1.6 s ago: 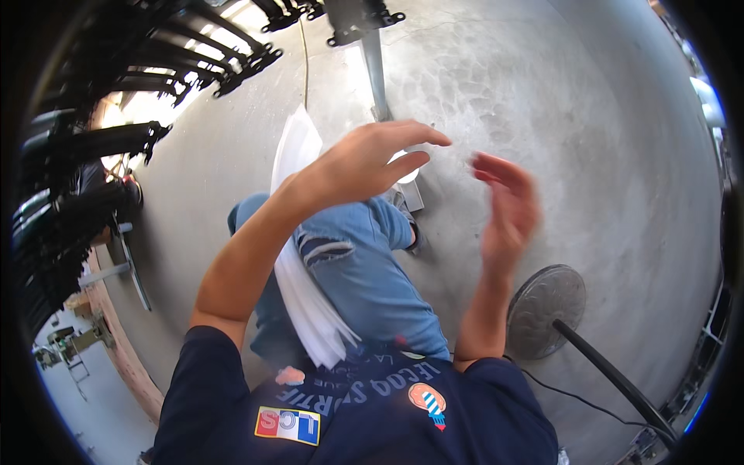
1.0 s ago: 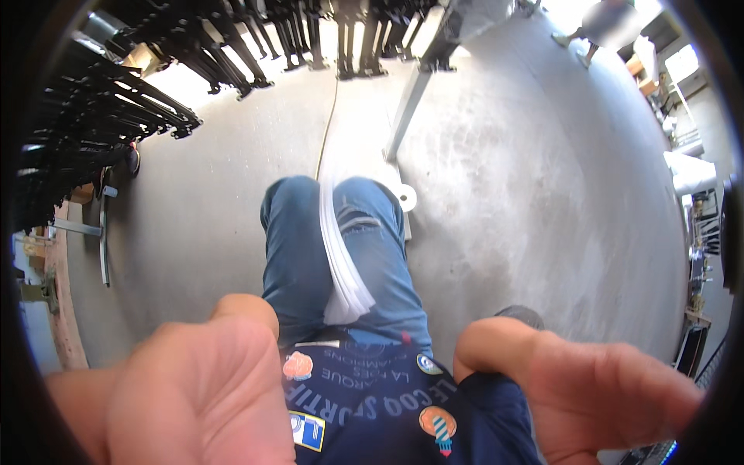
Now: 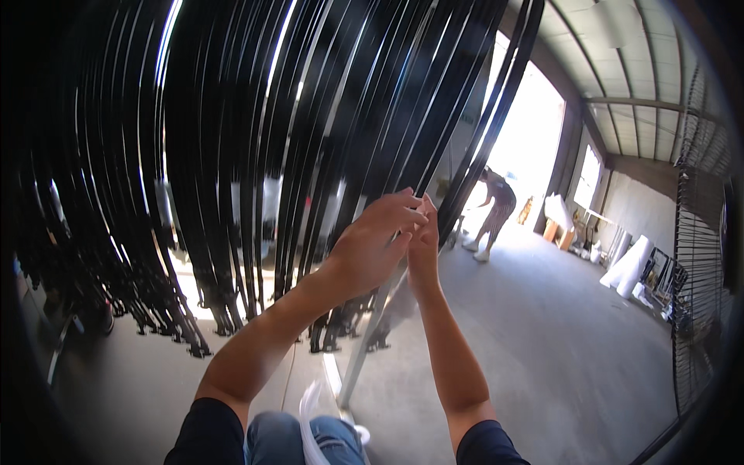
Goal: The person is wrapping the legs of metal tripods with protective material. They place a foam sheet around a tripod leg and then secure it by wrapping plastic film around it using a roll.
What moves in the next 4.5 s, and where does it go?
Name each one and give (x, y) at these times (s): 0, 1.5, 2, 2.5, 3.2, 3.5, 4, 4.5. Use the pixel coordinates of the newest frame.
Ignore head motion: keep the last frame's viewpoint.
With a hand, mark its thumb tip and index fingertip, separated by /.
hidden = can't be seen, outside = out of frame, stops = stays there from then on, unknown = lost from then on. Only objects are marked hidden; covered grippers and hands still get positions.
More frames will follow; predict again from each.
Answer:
bundle of black metal legs: (421, 174) (424, 196) (416, 220) (379, 264) (364, 298) (368, 297) stops
white foam sheet: hidden hidden hidden hidden hidden (319, 461) (319, 462) (338, 440)
left hand: (409, 242)/(420, 222) (314, 179)/(307, 177) (287, 175)/(269, 188) (308, 238)/(296, 231) (334, 298)/(342, 289) (334, 313)/(353, 292) (314, 415)/(321, 408) (308, 445)/(308, 430)
right hand: (406, 217)/(421, 194) (420, 198)/(410, 190) (399, 240)/(384, 232) (370, 267)/(360, 260) (380, 335)/(384, 320) (318, 436)/(321, 435) (315, 442)/(314, 438) (357, 422)/(342, 416)

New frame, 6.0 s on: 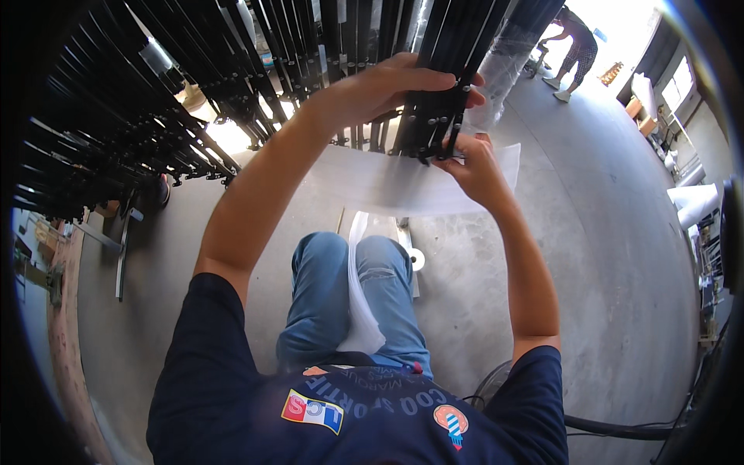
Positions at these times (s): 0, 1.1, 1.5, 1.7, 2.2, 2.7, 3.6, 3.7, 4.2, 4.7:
bundle of black metal legs: (448, 64) (437, 55) (433, 52) (428, 54) (429, 56) (424, 54) (444, 55) (442, 54) (460, 58) (382, 33)
white foam sheet: (389, 180) (393, 163) (385, 150) (385, 142) (388, 130) (400, 124) (387, 125) (388, 127) (452, 137) (446, 146)
left hand: (451, 88)/(472, 80) (392, 106)/(434, 73) (373, 115)/(391, 82) (375, 104)/(390, 81) (371, 94)/(386, 73) (368, 108)/(380, 85) (376, 98)/(398, 81) (374, 98)/(400, 83) (404, 103)/(426, 71) (350, 96)/(392, 64)
right hand: (438, 160)/(442, 154) (447, 115)/(448, 113) (447, 92)/(448, 88) (446, 89)/(446, 83) (462, 95)/(458, 95) (449, 72)/(452, 77) (458, 84)/(462, 78) (455, 87)/(464, 77) (492, 101)/(494, 95) (444, 104)/(447, 106)

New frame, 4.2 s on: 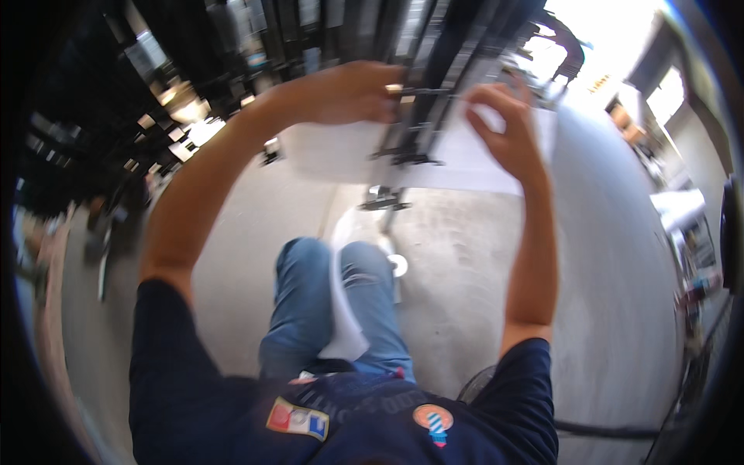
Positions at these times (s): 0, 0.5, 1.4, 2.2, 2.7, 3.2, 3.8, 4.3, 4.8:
bundle of black metal legs: (436, 67) (376, 41) (411, 66) (367, 47) (373, 50) (357, 53) (425, 74) (432, 81) (387, 57)
white foam sheet: (424, 145) (411, 154) (400, 141) (420, 151) (426, 131) (366, 133) (347, 132) (350, 124) (332, 105)
left hand: (379, 112)/(401, 81) (327, 106)/(368, 74) (365, 102)/(396, 80) (361, 107)/(365, 77) (367, 103)/(360, 86) (356, 106)/(354, 77) (335, 77)/(331, 55) (305, 189)/(286, 182) (351, 155)/(341, 129)
right hand: (465, 110)/(467, 104) (418, 114)/(421, 115) (447, 94)/(439, 95) (416, 92)/(412, 98) (413, 103)/(422, 91) (397, 88)/(377, 103) (401, 109)/(385, 91) (404, 110)/(397, 88) (369, 126)/(373, 100)

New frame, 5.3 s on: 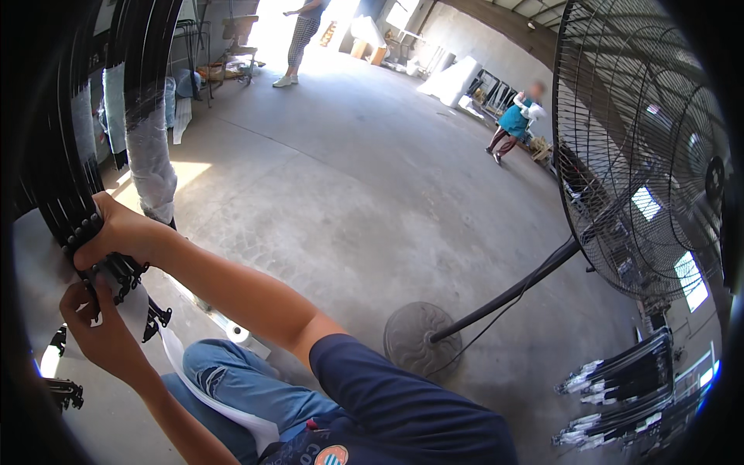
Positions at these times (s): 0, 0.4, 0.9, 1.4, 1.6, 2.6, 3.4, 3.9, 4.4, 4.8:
bundle of black metal legs: (64, 180) (60, 187) (100, 166) (112, 170) (109, 188) (107, 188) (102, 186) (97, 177) (88, 183) (89, 189)
white foam sheet: (52, 267) (49, 276) (77, 263) (82, 249) (82, 261) (65, 254) (74, 253) (68, 247) (75, 250) (68, 247)
left hand: (97, 279)/(84, 284) (88, 281)/(87, 290) (100, 306)/(86, 312) (124, 294)/(109, 263) (120, 286)/(111, 263) (133, 269)/(121, 270) (125, 308)/(111, 306) (153, 244)/(146, 241) (155, 240)/(109, 242) (155, 239)/(102, 239)
right hand: (85, 268)/(78, 239) (83, 268)/(76, 235) (104, 235)/(89, 211) (109, 227)/(100, 200) (102, 230)/(92, 202) (102, 226)/(89, 207) (97, 229)/(85, 209) (94, 227)/(85, 210) (90, 230)/(80, 215) (88, 225)/(83, 220)

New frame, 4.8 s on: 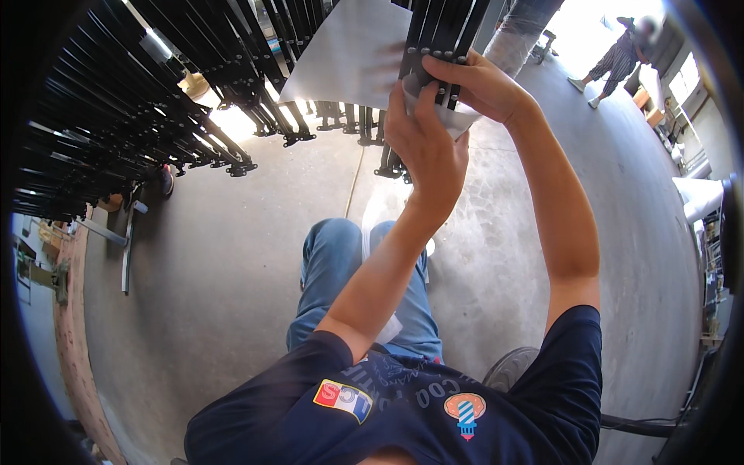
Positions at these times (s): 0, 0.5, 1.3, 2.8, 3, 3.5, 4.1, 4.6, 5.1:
bundle of black metal legs: (439, 42) (432, 41) (423, 34) (451, 34) (447, 4) (435, 0) outside (357, 27) (435, 112)
white foam sheet: (378, 64) (368, 61) (365, 56) (376, 60) (438, 74) (427, 71) (380, 69) (352, 60) (434, 126)
left hand: (460, 126)/(429, 85) (440, 117)/(408, 86) (431, 108)/(369, 82) (353, 80)/(345, 62) (456, 134)/(457, 123) (470, 138)/(465, 109) (385, 95)/(367, 80) (391, 86)/(402, 77) (453, 114)/(447, 89)
right hand: (425, 65)/(410, 59) (417, 74)/(403, 64) (402, 78)/(403, 59) (425, 117)/(429, 89) (423, 121)/(427, 101) (466, 107)/(435, 94) (421, 90)/(406, 86) (400, 97)/(397, 87) (477, 224)/(474, 217)

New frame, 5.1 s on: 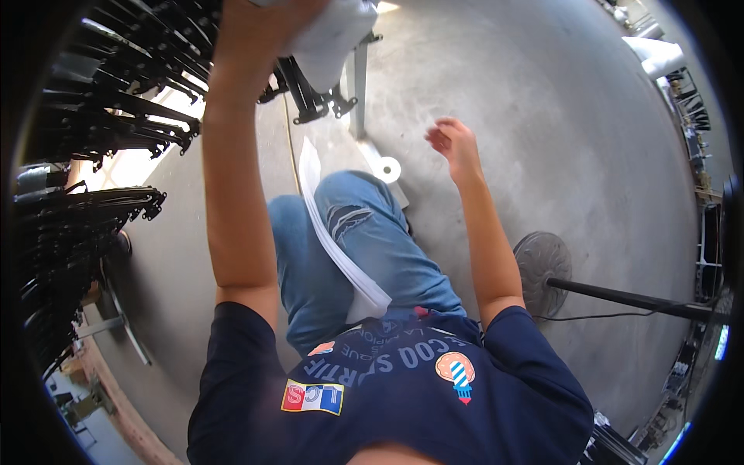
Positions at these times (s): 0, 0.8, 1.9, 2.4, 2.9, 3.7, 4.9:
bundle of black metal legs: (325, 17) outside hidden hidden hidden hidden hidden
white foam sheet: (331, 37) (266, 42) outside outside outside outside outside
roll of clear plastic film: (387, 170) (388, 169) hidden hidden (59, 160) (220, 83) outside
left hand: (351, 7)/outside (123, 81)/outside (310, 18)/(322, 6) (336, 19)/outside (317, 31)/(328, 6) (310, 14)/(298, 15) (213, 12)/(204, 14)
right hand: (440, 130)/(433, 124) (388, 182)/(380, 162) (390, 6)/outside (389, 18)/outside (397, 10)/outside (419, 55)/outside outside

